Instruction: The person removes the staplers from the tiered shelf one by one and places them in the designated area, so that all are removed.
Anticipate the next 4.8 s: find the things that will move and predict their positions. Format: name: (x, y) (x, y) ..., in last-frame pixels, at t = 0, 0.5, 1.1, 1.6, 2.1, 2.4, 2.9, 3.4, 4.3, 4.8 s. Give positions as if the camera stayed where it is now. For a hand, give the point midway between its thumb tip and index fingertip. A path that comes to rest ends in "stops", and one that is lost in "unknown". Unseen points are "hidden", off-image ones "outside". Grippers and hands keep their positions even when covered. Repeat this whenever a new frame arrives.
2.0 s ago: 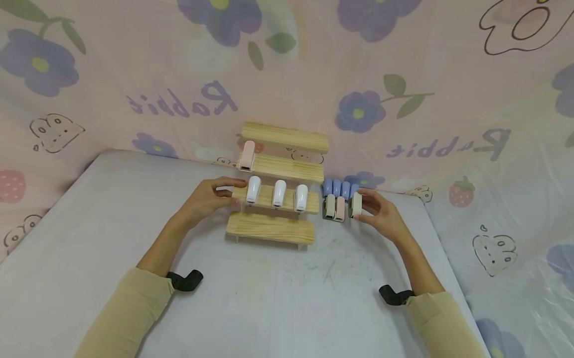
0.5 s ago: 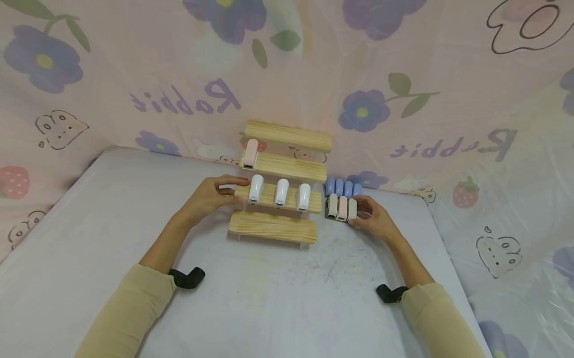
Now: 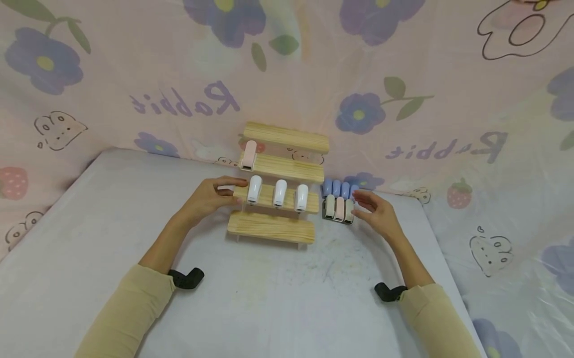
pink mini stapler: (248, 154) (248, 154) (248, 154) (248, 154) (248, 154) (248, 154) (248, 155) (247, 154) (258, 155) (273, 161)
right hand: (357, 202) (351, 191) (330, 177) (303, 160) (273, 153) (265, 153) (253, 152) (250, 153) (258, 154) (273, 159)

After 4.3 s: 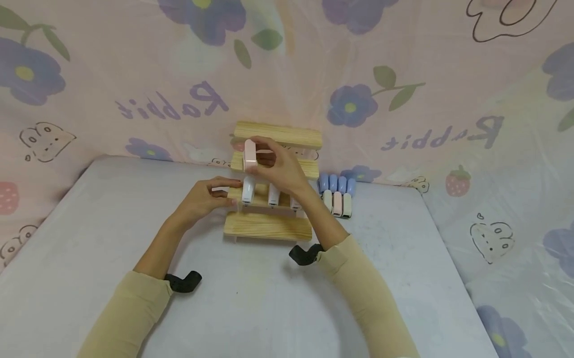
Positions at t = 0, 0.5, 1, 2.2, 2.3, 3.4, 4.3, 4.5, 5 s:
pink mini stapler: (250, 154) (265, 159) (288, 161) (328, 169) (330, 170) (357, 193) (360, 203) (358, 205) (356, 206)
right hand: (249, 153) (265, 158) (290, 160) (331, 167) (333, 168) (360, 191) (363, 203) (361, 204) (359, 206)

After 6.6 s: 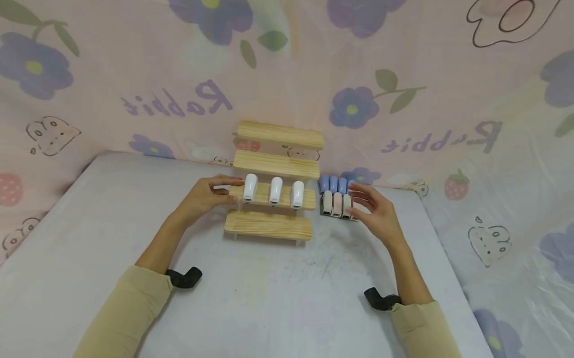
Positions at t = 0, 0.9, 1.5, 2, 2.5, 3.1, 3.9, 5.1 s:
white mini stapler: (298, 194) (298, 194) (298, 194) (297, 195) (298, 194) (310, 197) (327, 205) (330, 222)
right hand: (353, 198) (319, 198) (306, 197) (300, 194) (299, 194) (312, 198) (330, 206) (333, 224)

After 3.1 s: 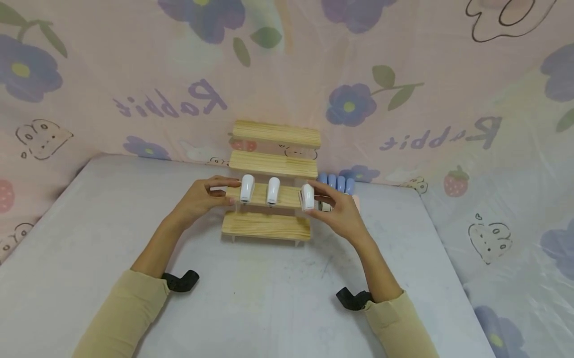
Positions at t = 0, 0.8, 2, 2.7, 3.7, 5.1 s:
white mini stapler: (308, 197) (325, 205) (329, 223) (331, 225) (335, 233) (335, 233)
right hand: (310, 198) (329, 205) (332, 223) (333, 226) (336, 207) (292, 193)

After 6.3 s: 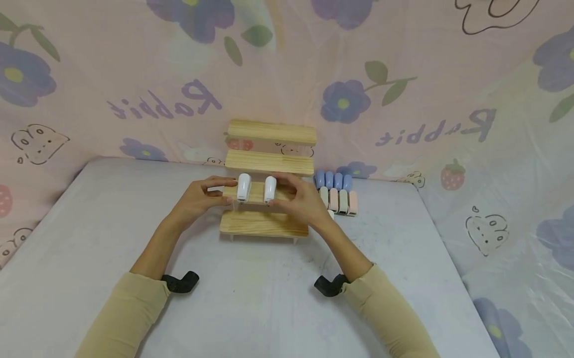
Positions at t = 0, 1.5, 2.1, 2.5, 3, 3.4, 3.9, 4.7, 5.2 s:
white mini stapler: (270, 189) (295, 194) (312, 196) (324, 200) (338, 209) (342, 215) (340, 220) (340, 223) (339, 226)
right hand: (271, 190) (300, 192) (317, 195) (330, 200) (343, 209) (348, 215) (346, 220) (345, 222) (351, 218)

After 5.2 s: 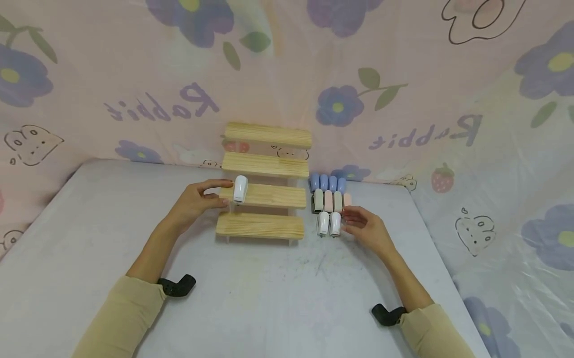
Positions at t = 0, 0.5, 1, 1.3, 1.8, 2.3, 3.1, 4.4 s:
white mini stapler: (239, 189) (239, 189) (239, 189) (239, 189) (239, 189) (239, 189) (239, 188) (256, 187)
right hand: (346, 220) (338, 209) (320, 197) (312, 193) (288, 190) (265, 189) (242, 187) (256, 187)

